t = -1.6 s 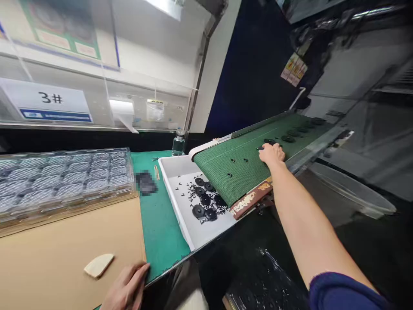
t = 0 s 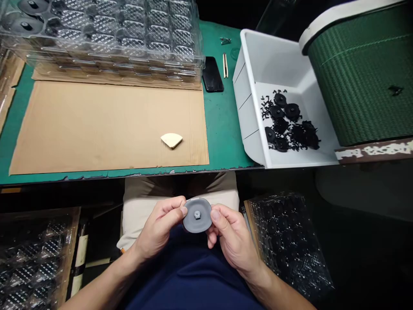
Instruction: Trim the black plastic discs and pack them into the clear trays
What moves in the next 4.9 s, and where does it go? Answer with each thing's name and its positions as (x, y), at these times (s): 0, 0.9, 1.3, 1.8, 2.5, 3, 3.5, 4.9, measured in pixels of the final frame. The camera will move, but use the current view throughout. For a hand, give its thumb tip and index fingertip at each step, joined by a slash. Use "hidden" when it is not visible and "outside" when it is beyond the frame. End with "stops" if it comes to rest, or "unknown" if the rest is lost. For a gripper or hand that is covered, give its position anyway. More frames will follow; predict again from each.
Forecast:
black plastic disc: (197, 215) (195, 219) (199, 222) (199, 221) (206, 217) (202, 217) (203, 217) (205, 215)
left hand: (190, 205)/(177, 222) (188, 207)/(187, 223) (176, 227)/(194, 218) (180, 222)/(196, 214) (200, 230)/(201, 202) (198, 232)/(196, 201) (197, 228)/(199, 201) (191, 213)/(198, 197)
right hand: (211, 210)/(206, 228) (206, 218)/(204, 236) (216, 218)/(203, 212) (216, 220)/(206, 215) (214, 217)/(213, 236) (209, 216)/(210, 236) (212, 218)/(209, 237) (212, 222)/(201, 234)

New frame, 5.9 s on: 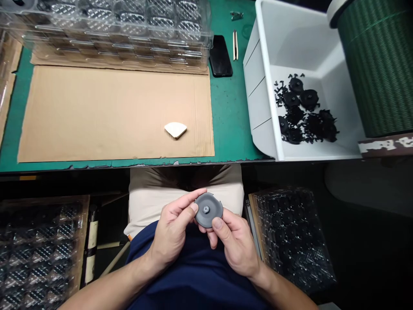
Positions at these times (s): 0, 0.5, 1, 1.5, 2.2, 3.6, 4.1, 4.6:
left hand: (199, 201)/(207, 192) (195, 204)/(202, 190) (205, 208)/(206, 190) (197, 196)/(205, 196) (193, 203)/(200, 196) unknown
right hand: (214, 218)/(204, 230) (217, 213)/(207, 229) (213, 219)/(207, 231) (213, 219)/(206, 236) (218, 216)/(215, 239) unknown

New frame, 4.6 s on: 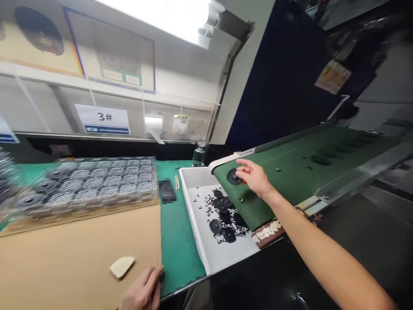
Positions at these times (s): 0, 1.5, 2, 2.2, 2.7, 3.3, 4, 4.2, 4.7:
black plastic disc: (234, 177) outside outside outside outside outside outside outside outside
cream fan-shaped sponge: (122, 267) outside outside outside outside outside outside outside outside
left hand: (156, 276)/(165, 266) outside outside outside outside outside outside outside outside
right hand: (237, 174)/(237, 163) (107, 309)/outside outside outside outside outside outside outside outside

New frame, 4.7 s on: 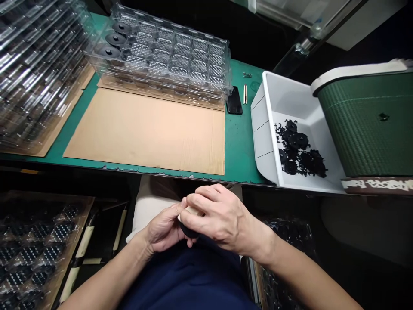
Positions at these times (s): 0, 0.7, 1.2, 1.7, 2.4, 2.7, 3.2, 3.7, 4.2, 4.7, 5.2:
black plastic disc: (189, 228) (179, 221) (178, 221) (173, 195) (178, 202) (176, 209) (174, 216) (174, 192) (177, 202) (188, 206) (198, 197)
cream fan-shaped sponge: (192, 209) (174, 208) (171, 212) (181, 206) (191, 195) (185, 200) (170, 208) (179, 200) (187, 193) (208, 157) (211, 155)
left hand: (187, 199)/(199, 214) (174, 196)/(190, 205) (173, 194)/(190, 209) (171, 207)/(166, 179) (169, 204)/(175, 182) (167, 201)/(180, 188) (170, 198)/(180, 189) (178, 209)/(165, 177) (170, 212)/(171, 177) (180, 212)/(185, 178) (189, 203)/(195, 187)
right hand: (188, 221)/(183, 213) (178, 216)/(174, 206) (177, 215)/(177, 208) (185, 205)/(192, 215) (190, 199)/(199, 206) (186, 203)/(193, 208) (178, 212)/(181, 206) (181, 203)/(192, 214) (188, 198)/(198, 204) (223, 164)/(211, 154) (208, 199)/(202, 199)

